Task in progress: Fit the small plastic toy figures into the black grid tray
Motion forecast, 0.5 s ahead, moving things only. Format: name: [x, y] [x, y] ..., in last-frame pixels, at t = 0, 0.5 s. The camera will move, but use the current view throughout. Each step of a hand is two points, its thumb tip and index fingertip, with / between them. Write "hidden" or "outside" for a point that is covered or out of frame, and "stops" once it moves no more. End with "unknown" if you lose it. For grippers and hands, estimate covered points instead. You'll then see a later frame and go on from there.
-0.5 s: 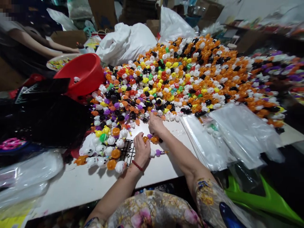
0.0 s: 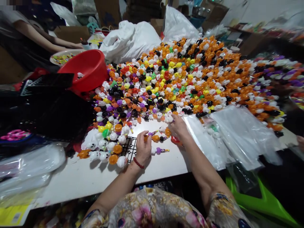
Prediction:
white ghost toy figure stick: [167, 118] [156, 136]
right hand: [169, 122]/[168, 117] [154, 143]/[153, 132]

